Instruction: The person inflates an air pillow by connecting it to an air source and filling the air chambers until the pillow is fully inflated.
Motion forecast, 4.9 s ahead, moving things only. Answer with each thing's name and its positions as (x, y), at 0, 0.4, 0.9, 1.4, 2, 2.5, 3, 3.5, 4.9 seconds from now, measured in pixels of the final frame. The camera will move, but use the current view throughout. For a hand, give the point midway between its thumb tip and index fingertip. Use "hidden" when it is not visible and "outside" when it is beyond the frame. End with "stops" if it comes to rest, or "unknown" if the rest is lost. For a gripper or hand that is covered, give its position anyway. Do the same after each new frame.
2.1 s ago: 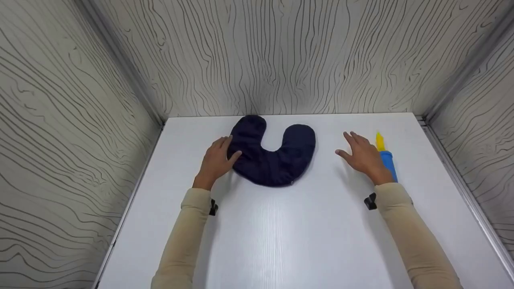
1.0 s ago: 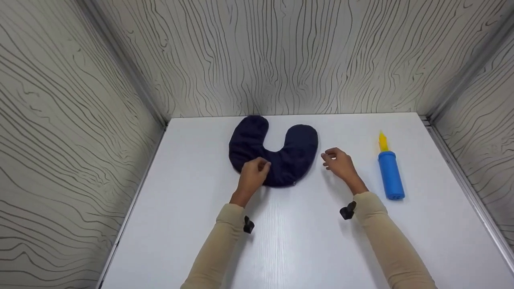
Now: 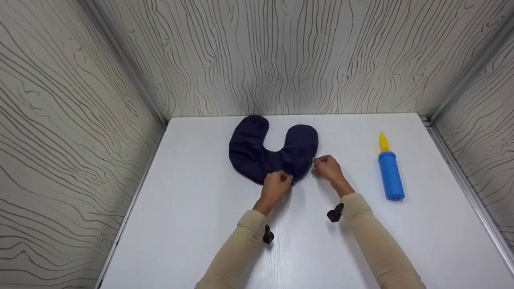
right hand: (321, 166) (318, 169) (315, 171) (313, 173) (310, 176) (308, 175) (306, 178) (308, 178) (315, 173)

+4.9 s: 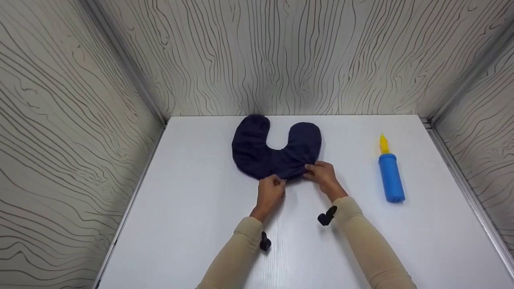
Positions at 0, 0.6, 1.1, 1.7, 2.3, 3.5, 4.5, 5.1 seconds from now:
left hand: (290, 190) (287, 189) (288, 190) (288, 190) (290, 190) (284, 188) (275, 187) (274, 187)

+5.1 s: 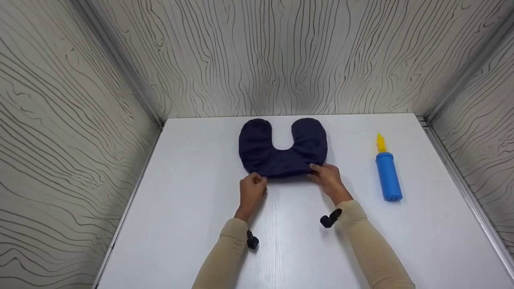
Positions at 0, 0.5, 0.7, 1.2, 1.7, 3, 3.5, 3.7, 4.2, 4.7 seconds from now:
left hand: (272, 188) (272, 188) (273, 188) (275, 189) (276, 188) (269, 186) (265, 186) (263, 185) stops

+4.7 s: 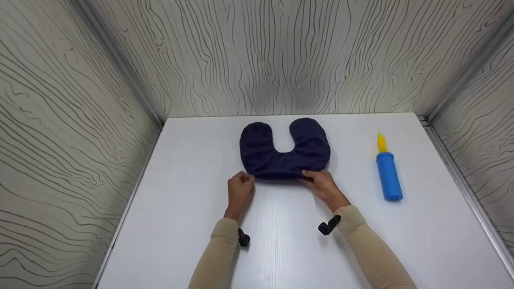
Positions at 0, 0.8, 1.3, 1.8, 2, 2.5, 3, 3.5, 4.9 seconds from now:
left hand: (259, 185) (263, 177) (269, 189) (276, 200) (281, 205) (296, 208) (301, 207) (299, 195) (301, 182)
right hand: (310, 176) (327, 175) (326, 174) (321, 165) (319, 161) (307, 153) (302, 152) (313, 162) (311, 180)

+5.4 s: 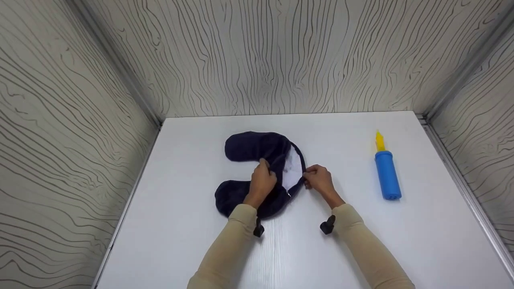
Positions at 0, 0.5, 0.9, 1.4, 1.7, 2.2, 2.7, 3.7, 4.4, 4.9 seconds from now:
left hand: (277, 176) (274, 181) (287, 181) (294, 179) (293, 177) (292, 176) stops
right hand: (311, 180) (311, 180) (309, 174) (297, 172) (296, 175) (295, 175) (294, 171) (294, 170) (298, 170) (324, 156)

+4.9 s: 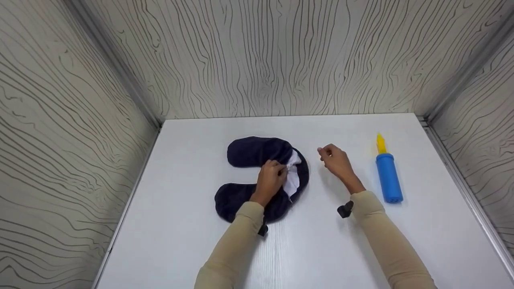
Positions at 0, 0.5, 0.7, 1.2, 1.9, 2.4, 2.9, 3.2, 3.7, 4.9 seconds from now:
blue hand pump with yellow nozzle: (388, 171) (388, 171) (388, 171) (388, 171) (387, 170) (388, 171) (387, 171) (386, 169) (385, 164) (366, 157)
right hand: (325, 158) (365, 153) (377, 155) (392, 155) (388, 162) (389, 165) (389, 166) (385, 163) (382, 157) (350, 153)

